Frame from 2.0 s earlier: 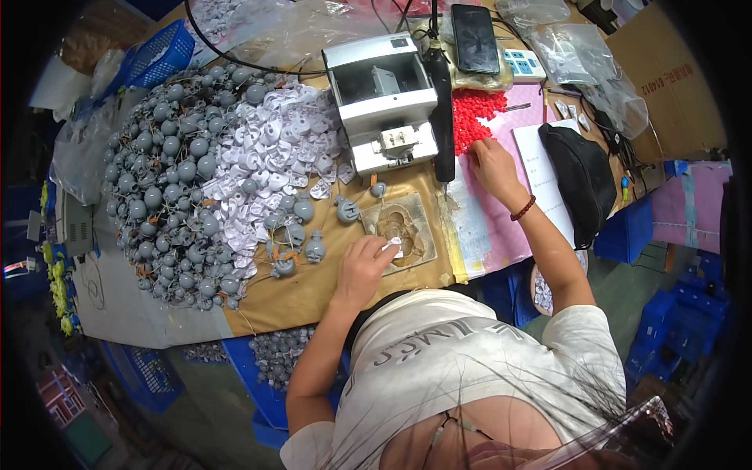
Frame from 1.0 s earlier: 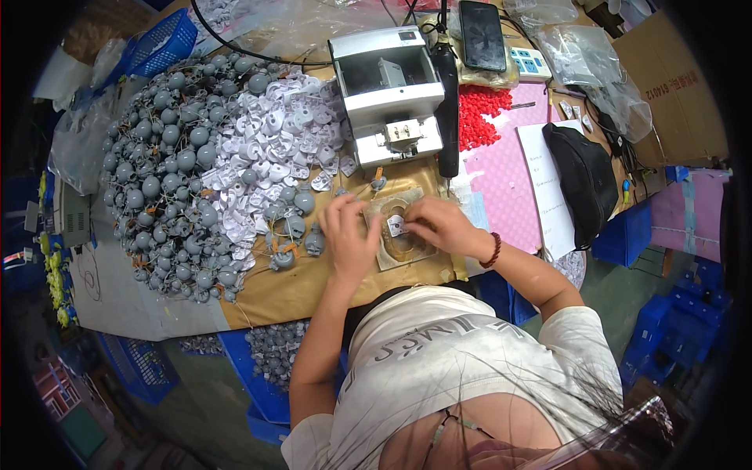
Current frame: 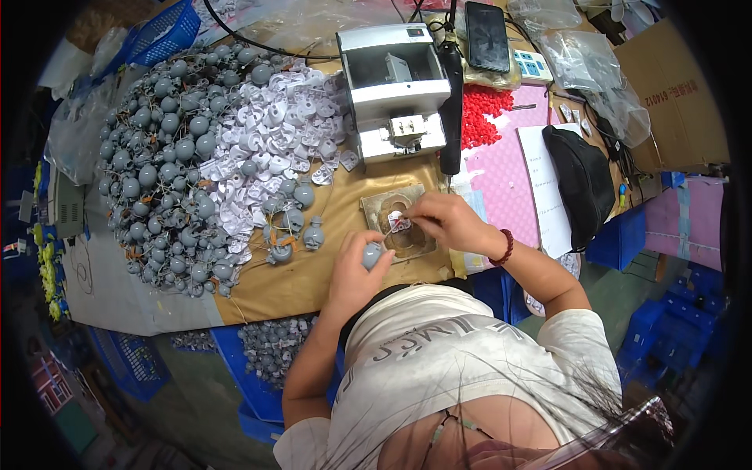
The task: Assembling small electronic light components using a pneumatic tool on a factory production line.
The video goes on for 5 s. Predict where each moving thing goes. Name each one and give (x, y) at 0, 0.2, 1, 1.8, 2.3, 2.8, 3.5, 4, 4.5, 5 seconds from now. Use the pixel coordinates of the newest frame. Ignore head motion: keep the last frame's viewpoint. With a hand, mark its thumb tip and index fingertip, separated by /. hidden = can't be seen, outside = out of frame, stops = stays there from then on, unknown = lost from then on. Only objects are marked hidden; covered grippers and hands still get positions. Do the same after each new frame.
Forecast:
black electric screwdriver: (450, 108) (450, 108) (450, 108) (450, 108) (450, 108) (450, 108) (450, 108) (529, 97) (429, 75) (447, 164)
gray plastic figure shell with strings: (372, 255) (386, 267) hidden (424, 188) (403, 211) stops
left hand: (384, 252)/(378, 243) (396, 266)/(393, 254) (390, 263)/(389, 251) (390, 250)/(398, 225) (392, 246)/(398, 230) (394, 239)/(395, 232) (398, 228)/(396, 211) (398, 229)/(395, 211) (400, 229)/(397, 210) (399, 228)/(393, 216)
right hand: (416, 223)/(406, 215) (415, 233)/(402, 225) (417, 239)/(405, 227) (423, 201)/(419, 183) (407, 220)/(396, 198) (403, 222)/(396, 202) (448, 132)/(466, 107) (460, 104)/(495, 58) (393, 112)/(402, 69) (403, 195)/(409, 141)

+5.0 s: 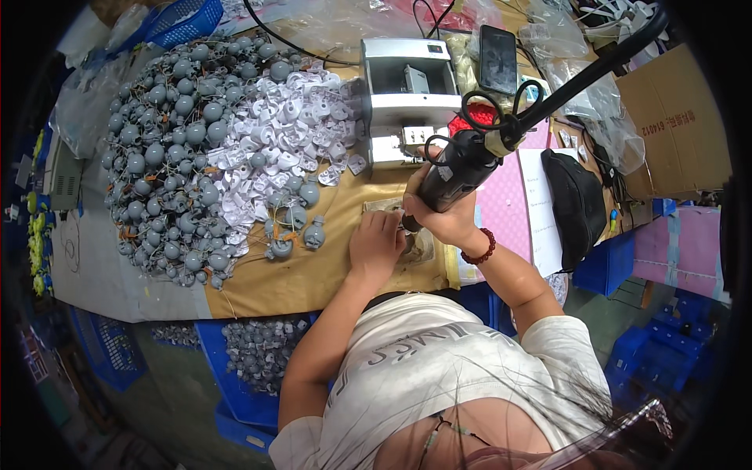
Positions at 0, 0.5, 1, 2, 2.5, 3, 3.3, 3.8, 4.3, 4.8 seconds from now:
black electric screwdriver: (454, 174) (451, 234) (470, 181) (459, 119) stops
gray plastic figure shell with strings: (403, 220) (403, 218) (402, 216) (401, 222) (400, 221) (402, 220) (335, 292) hidden hidden hidden
white plastic backing plate: hidden hidden hidden hidden hidden hidden hidden hidden (373, 201) (396, 227)
small red plastic insert: hidden hidden hidden hidden hidden hidden hidden hidden (471, 167) (451, 184)
left hand: (398, 235)/(394, 222) (399, 237)/(399, 216) (397, 234)/(394, 215) (396, 236)/(394, 222) (397, 234)/(394, 220) (396, 233)/(394, 220) (330, 299)/(331, 282) (343, 204)/(339, 188) (366, 215)/(367, 199) (386, 245)/(383, 224)
right hand: (409, 201)/(421, 149) (410, 244)/(413, 217) (422, 200)/(429, 178) (402, 192)/(402, 195) (402, 182)/(402, 187) (404, 177)/(400, 184) (422, 196)/(410, 198) (466, 174)/(464, 167) (469, 176)/(468, 169) (406, 235)/(404, 226)

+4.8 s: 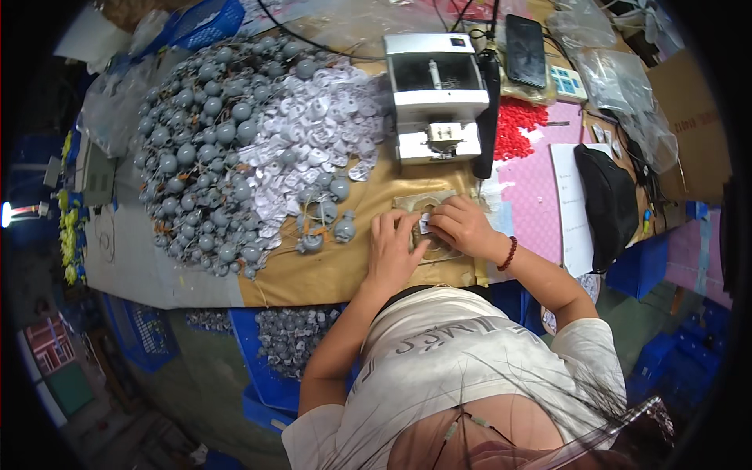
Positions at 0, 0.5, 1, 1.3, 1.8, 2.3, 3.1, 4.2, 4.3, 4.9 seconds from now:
gray plastic figure shell with strings: (310, 243) (317, 246) (326, 250) (314, 245) (329, 261) (391, 258) hidden (477, 214) (470, 208) (431, 215)
small red plastic insert: (481, 180) (456, 201) (428, 224) (428, 224) (428, 224) (428, 224) hidden hidden hidden hidden
gray plastic figure shell with strings: (344, 229) (344, 229) (361, 223) (350, 224) (347, 230) stops
gray plastic figure shell with strings: (340, 187) (340, 187) (372, 198) (342, 179) (343, 171) stops
left hand: (415, 241)/(412, 220) (331, 245)/(335, 232) (307, 208)/(314, 191) (295, 204)/(303, 179) (325, 223)/(347, 221) (396, 230)/(400, 218) (415, 259)/(420, 247) (416, 251)/(428, 226) unknown
right hand: (435, 231)/(433, 222) (440, 237)/(431, 226) (440, 231)/(435, 212) (439, 218)/(436, 199) (413, 212)/(404, 189) (425, 219)/(413, 206) (444, 245)/(436, 232) (472, 222)/(467, 206) (470, 216)/(461, 199) (430, 225)/(442, 211)

